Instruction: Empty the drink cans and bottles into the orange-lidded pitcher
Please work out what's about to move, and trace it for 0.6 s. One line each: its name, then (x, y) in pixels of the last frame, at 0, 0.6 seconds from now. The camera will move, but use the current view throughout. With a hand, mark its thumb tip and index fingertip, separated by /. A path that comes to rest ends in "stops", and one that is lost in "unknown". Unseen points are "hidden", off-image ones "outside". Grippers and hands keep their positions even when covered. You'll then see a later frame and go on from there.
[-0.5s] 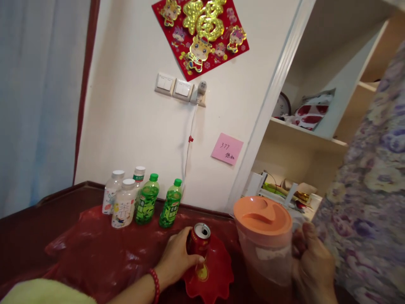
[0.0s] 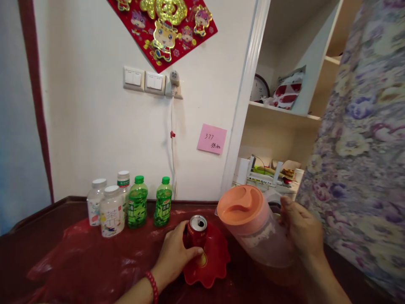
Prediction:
orange-lidded pitcher: (256, 228) (251, 236)
left hand: (197, 250)/(193, 224) (204, 256)/(197, 227)
right hand: (282, 197)/(284, 216) (268, 200)/(273, 218)

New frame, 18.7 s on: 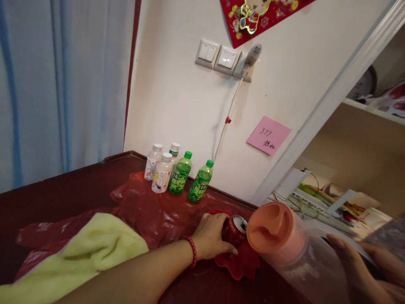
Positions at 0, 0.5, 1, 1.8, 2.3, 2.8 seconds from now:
orange-lidded pitcher: hidden (298, 255) (296, 248) (292, 250) (290, 251) (284, 244)
red drink can: (235, 231) (235, 231) (233, 227) (232, 226) (231, 220) (237, 217)
left hand: (241, 257)/(231, 224) (239, 258)/(231, 223) (234, 246)/(231, 219) (232, 240)/(231, 215) (236, 230)/(229, 211) (246, 226)/(233, 203)

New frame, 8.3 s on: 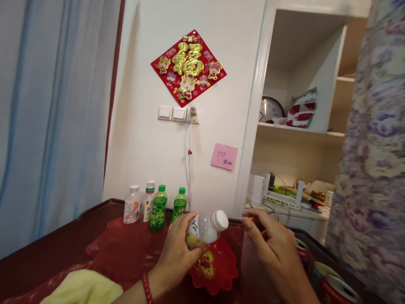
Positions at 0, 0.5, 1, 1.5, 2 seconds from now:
white bottle cap: (220, 220) (226, 228) (222, 229) (225, 230) outside
left hand: (201, 244)/(199, 215) (195, 243)/(202, 218) (198, 251)/(200, 217) (197, 249)/(201, 218) (199, 252)/(201, 220)
right hand: (244, 220)/(239, 221) (221, 226)/(222, 228) (222, 236)/(212, 218) (222, 239)/(218, 216) (221, 231)/(222, 218)

